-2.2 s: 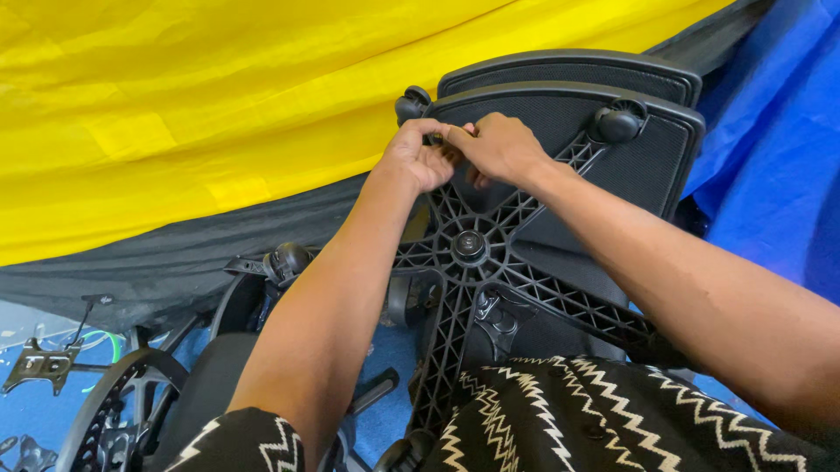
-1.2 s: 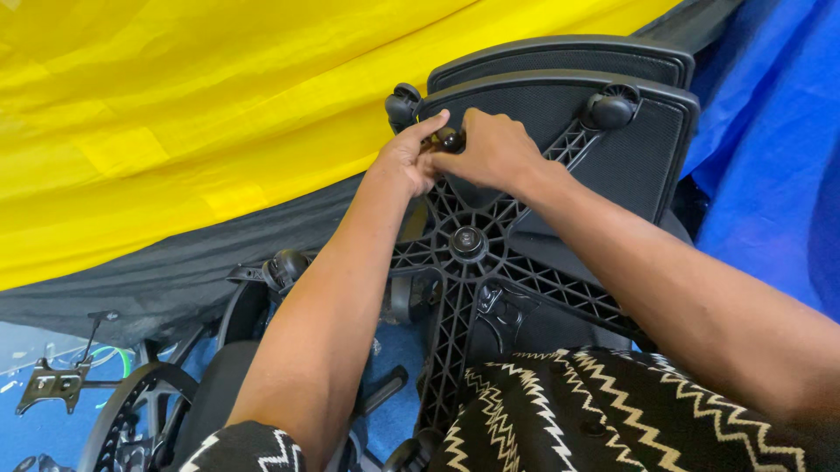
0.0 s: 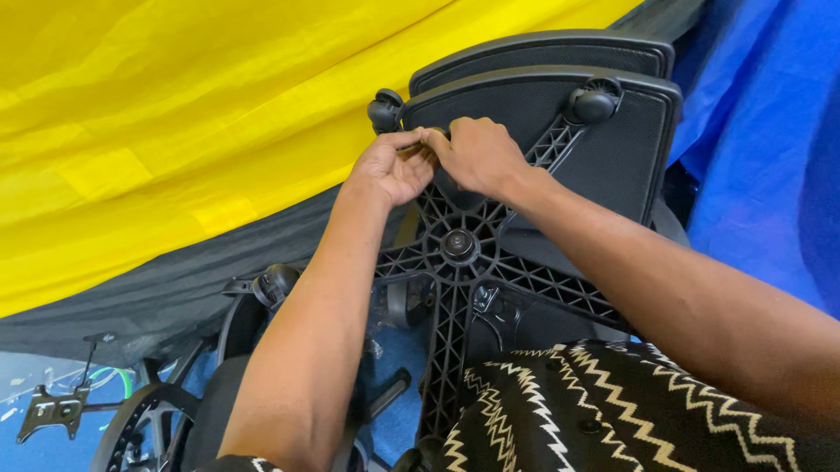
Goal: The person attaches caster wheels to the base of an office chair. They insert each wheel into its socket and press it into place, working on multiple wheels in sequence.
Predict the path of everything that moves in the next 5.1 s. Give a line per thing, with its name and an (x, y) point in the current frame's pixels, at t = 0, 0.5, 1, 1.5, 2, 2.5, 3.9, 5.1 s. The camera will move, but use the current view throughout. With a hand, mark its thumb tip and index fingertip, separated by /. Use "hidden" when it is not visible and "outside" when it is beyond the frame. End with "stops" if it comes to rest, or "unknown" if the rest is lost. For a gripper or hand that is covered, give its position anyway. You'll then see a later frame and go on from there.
left hand: (418, 131)/(422, 133) (414, 123)/(421, 138) (427, 113)/(423, 127) (433, 132)/(436, 140) (423, 133)/(429, 132) (418, 124)/(429, 141) (411, 128)/(425, 133) (411, 111)/(415, 134)
right hand: (426, 135)/(458, 166) (422, 143)/(456, 157) (433, 155)/(460, 136) (449, 125)/(477, 173) (441, 118)/(446, 171) (427, 143)/(458, 169) (423, 125)/(458, 165) (419, 146)/(434, 121)

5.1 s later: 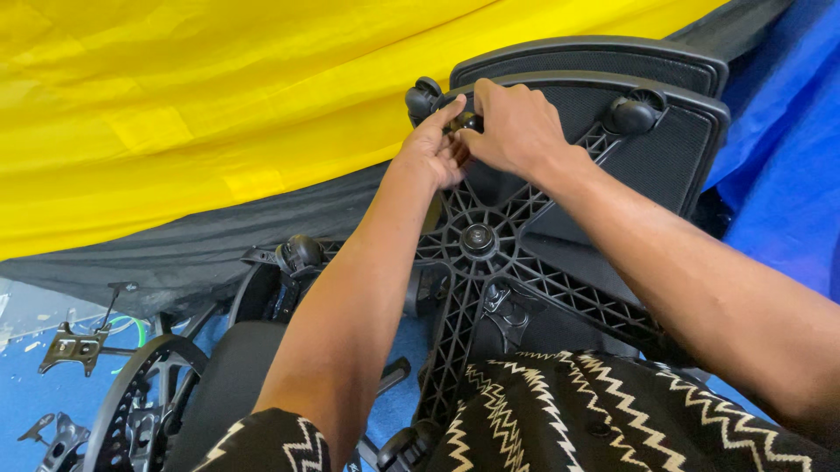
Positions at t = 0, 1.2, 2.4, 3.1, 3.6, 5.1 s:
black-handled screwdriver: (466, 123) (469, 130) (484, 123) (485, 128) (476, 129) (466, 128)
left hand: (460, 100)/(460, 123) (469, 114)/(463, 123) (468, 114)/(474, 127) (479, 108)/(477, 127) (471, 109)/(460, 133) (456, 115)/(473, 127)
right hand: (466, 134)/(485, 111) (468, 146)/(492, 130) (474, 122)/(508, 157) (478, 143)/(509, 138) (468, 138)/(511, 158) (465, 124)/(480, 166)

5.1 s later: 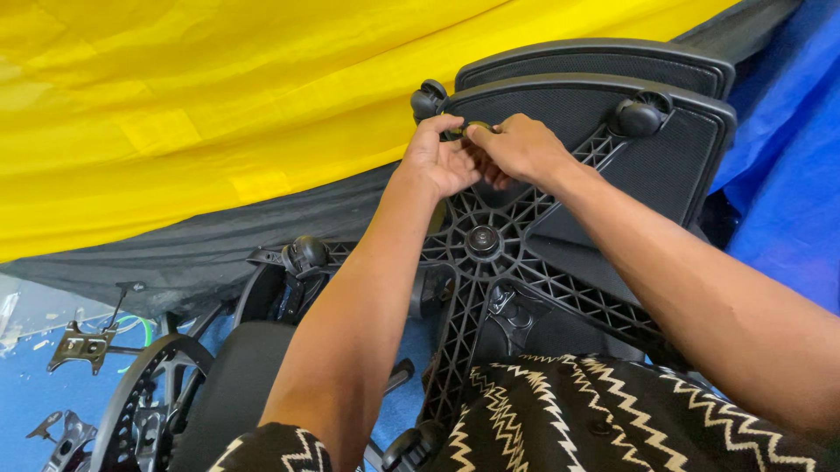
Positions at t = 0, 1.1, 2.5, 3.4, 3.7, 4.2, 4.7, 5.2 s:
left hand: (461, 116)/(478, 129) (469, 107)/(477, 131) (476, 114)/(472, 131) (465, 119)/(482, 127) (484, 114)/(478, 134) (481, 117)/(479, 134) (479, 122)/(477, 134) (476, 122)/(477, 132)
right hand: (470, 126)/(485, 168) (471, 129)/(497, 157) (470, 142)/(511, 142) (472, 120)/(487, 161) (479, 138)/(514, 142) (482, 150)/(515, 163) (481, 134)/(505, 174) (476, 133)/(504, 175)

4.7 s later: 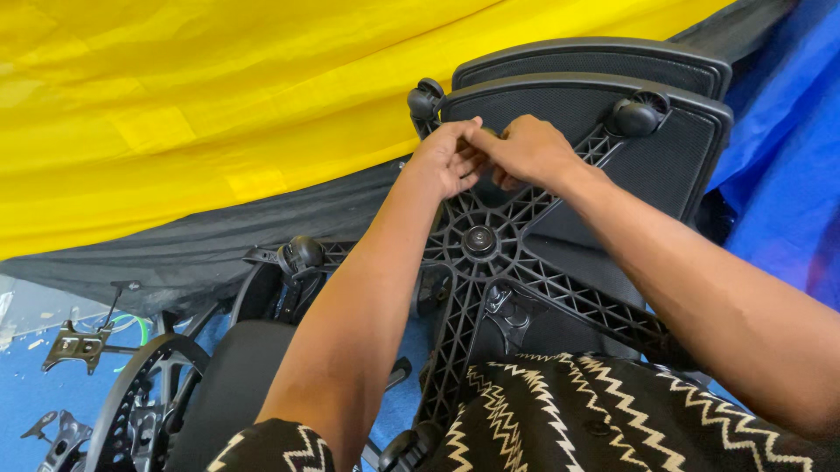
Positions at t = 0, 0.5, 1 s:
right hand: (480, 134)/(504, 174) (475, 133)/(502, 175) (478, 117)/(484, 163)

